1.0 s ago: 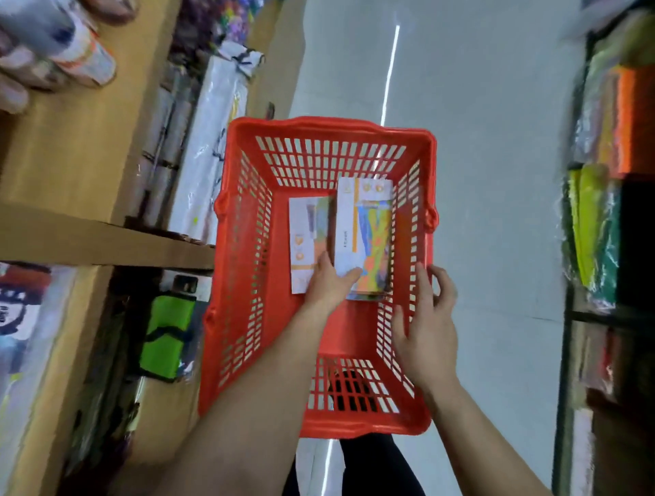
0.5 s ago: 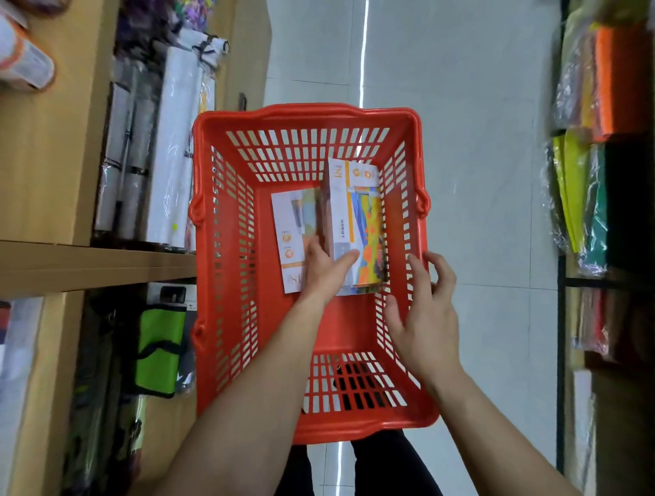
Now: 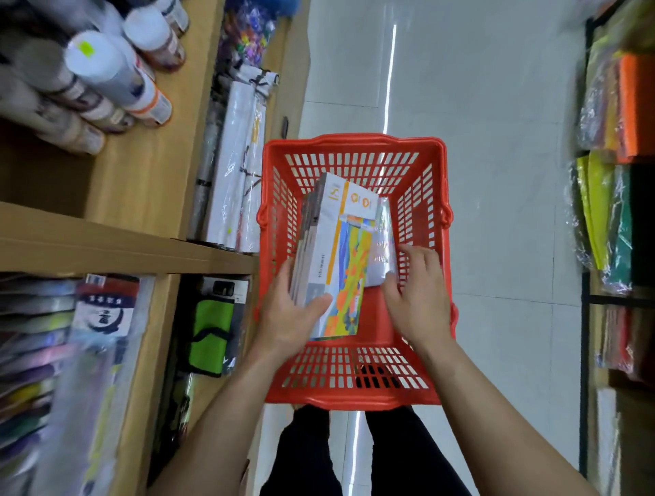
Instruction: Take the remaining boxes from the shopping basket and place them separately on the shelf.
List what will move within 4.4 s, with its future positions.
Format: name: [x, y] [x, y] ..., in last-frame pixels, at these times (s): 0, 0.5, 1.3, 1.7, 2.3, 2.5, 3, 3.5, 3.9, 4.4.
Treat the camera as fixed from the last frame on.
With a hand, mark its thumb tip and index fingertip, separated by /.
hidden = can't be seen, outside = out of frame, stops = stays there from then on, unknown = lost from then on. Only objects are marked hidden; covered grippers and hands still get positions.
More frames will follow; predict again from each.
stack of narrow paint boxes with colorful landscape print: [336, 256] [259, 260] [262, 262] [257, 280] hidden hidden hidden hidden hidden hidden
square paint box with orange and teal abstract print: [377, 241] [377, 241] [332, 229] [392, 262] hidden hidden hidden hidden hidden hidden
left hand: [330, 295]/[311, 259] [253, 305]/[228, 269] [257, 304]/[237, 275] [257, 328]/[237, 294] unknown
right hand: [392, 273]/[401, 249] [355, 268]/[396, 258] [345, 249]/[363, 244] [377, 256]/[394, 247] unknown

